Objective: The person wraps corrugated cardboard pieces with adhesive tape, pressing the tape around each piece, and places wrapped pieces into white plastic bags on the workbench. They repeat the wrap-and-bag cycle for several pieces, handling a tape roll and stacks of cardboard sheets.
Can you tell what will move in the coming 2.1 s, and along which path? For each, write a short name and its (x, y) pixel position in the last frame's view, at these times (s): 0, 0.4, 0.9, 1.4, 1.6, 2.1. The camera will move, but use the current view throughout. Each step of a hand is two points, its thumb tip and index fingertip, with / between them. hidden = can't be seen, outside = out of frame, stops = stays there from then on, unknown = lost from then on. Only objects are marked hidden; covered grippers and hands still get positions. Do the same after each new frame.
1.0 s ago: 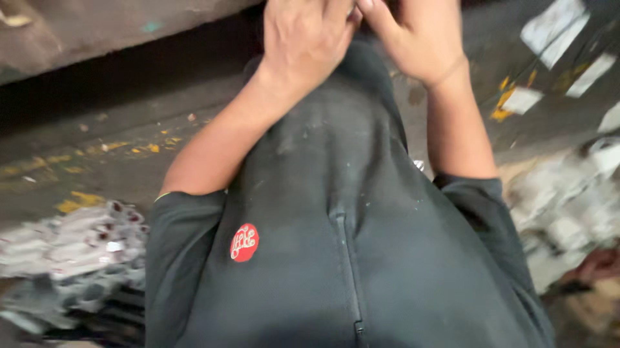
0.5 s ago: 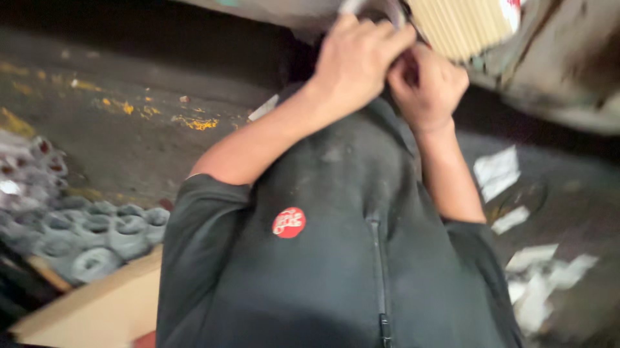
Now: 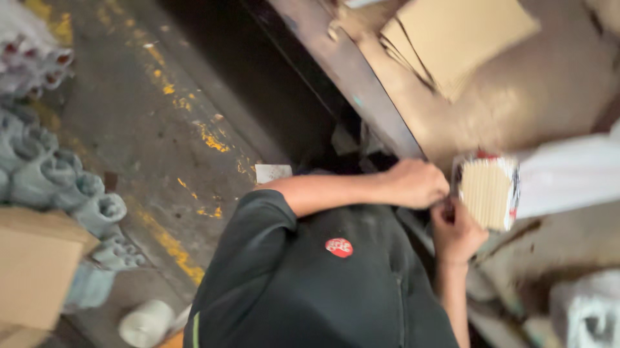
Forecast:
adhesive tape roll: (425, 184) (423, 199) (421, 199) (428, 214) (425, 211) (420, 204)
left hand: (439, 196)/(435, 197) (439, 199)/(440, 198) (443, 191)/(446, 191) (440, 206)/(437, 205) (440, 209)/(435, 208) (438, 198)/(437, 195)
right hand: (445, 203)/(448, 202) (450, 198)/(455, 197) (445, 203)/(449, 207) (446, 206)/(450, 203) (443, 208)/(448, 208) (443, 226)/(446, 230)

